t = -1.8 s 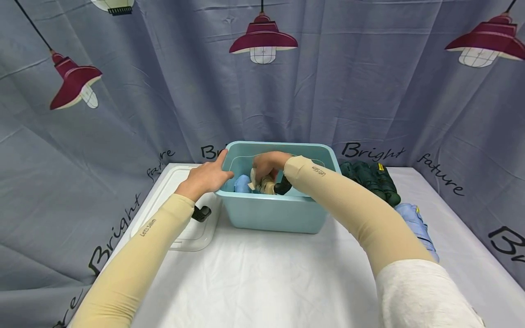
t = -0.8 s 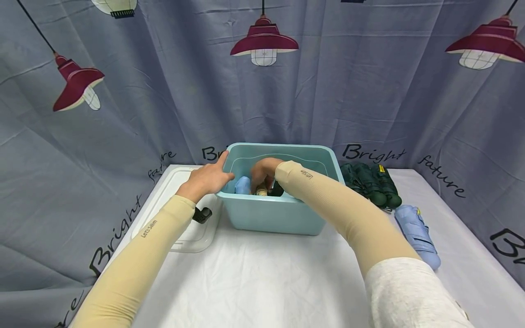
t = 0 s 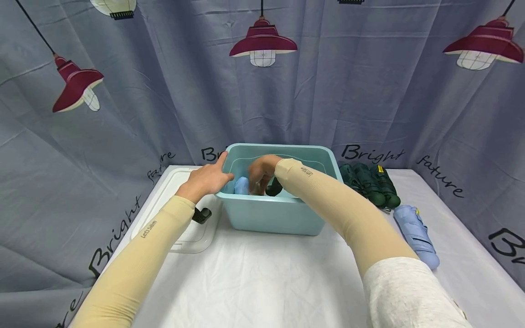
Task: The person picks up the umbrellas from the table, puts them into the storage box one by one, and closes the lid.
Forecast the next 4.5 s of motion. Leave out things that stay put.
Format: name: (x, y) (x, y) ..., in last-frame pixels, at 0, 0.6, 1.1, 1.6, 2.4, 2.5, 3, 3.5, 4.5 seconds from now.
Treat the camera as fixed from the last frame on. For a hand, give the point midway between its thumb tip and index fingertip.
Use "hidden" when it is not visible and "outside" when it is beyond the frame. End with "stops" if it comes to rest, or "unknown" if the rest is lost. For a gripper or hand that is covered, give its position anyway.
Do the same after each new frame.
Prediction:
right hand: (259, 193) (259, 183) (263, 178) (277, 171) (356, 161) (363, 163) (385, 173) (408, 190) (420, 208)

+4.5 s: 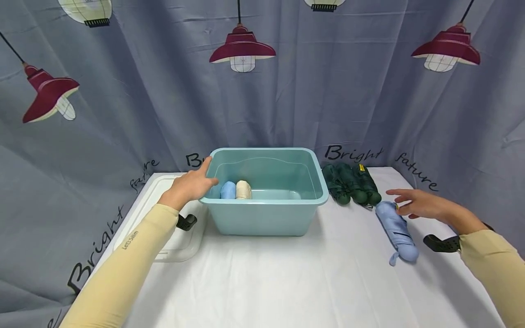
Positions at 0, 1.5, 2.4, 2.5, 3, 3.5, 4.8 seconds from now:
lavender-blue folded umbrella with yellow tag: (396, 231) (395, 231) (395, 232) (395, 232) (393, 230) (390, 220) (358, 184)
right hand: (399, 203) (394, 214) (394, 214) (394, 213) (394, 212) (390, 203) (360, 163)

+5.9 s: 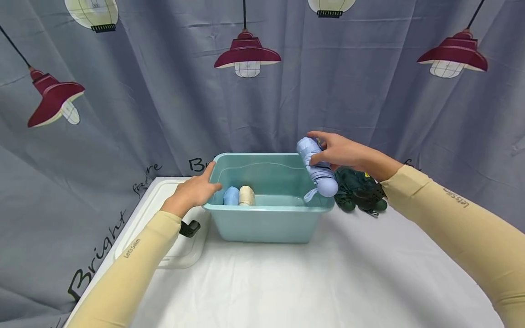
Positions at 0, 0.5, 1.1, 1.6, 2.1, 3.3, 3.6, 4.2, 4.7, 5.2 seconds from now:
lavender-blue folded umbrella with yellow tag: (317, 167) (296, 168) (281, 175) (273, 180) (267, 187) (263, 198) stops
right hand: (314, 147) (292, 152) (277, 162) (270, 172) (264, 185) (264, 199) (260, 199) (260, 191) (261, 182) (280, 166)

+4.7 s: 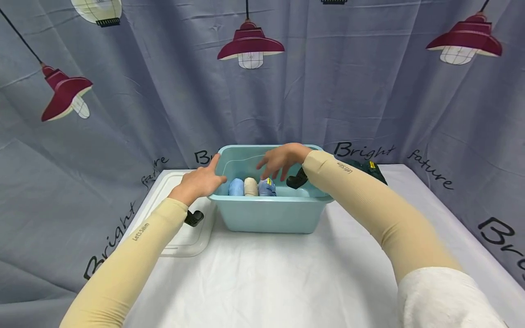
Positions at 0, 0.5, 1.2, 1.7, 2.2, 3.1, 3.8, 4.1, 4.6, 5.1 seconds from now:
right hand: (265, 175) (283, 159) (345, 139) (365, 138) (375, 143) (383, 156) (383, 163) (384, 168) (383, 171) (385, 173)

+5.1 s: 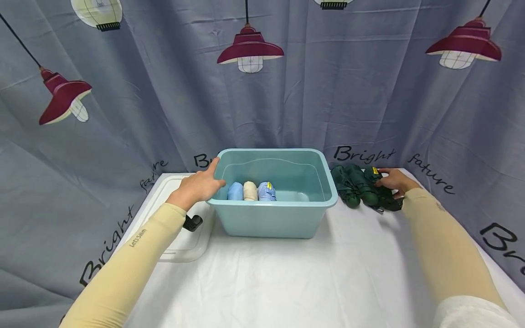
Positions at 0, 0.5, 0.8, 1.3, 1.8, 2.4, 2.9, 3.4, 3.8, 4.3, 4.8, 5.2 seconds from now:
dark green folded umbrella with yellow tag: (381, 188) (385, 188) (387, 187) (386, 183) (380, 175) (372, 168) (362, 164) (348, 161) (336, 160) (323, 163) (310, 165) (300, 170)
right hand: (386, 177) (392, 178) (395, 176) (392, 171) (385, 161) (377, 154) (366, 150) (351, 146) (339, 145) (322, 147) (309, 153) (299, 159)

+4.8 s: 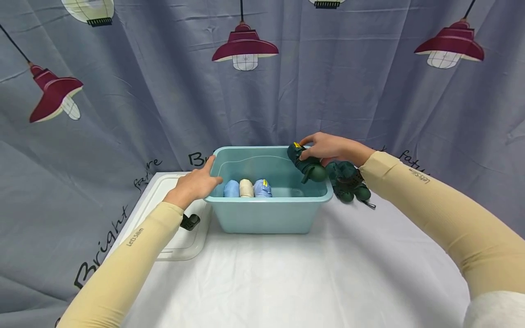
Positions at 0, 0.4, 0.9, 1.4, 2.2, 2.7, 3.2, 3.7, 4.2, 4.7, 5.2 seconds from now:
dark green folded umbrella with yellow tag: (306, 162) (296, 167) (290, 175) (285, 179) (281, 188) stops
right hand: (305, 150) (295, 157) (289, 172) (287, 178) (281, 187) (282, 193) (279, 194) (279, 186) (285, 166) (296, 150) (320, 137)

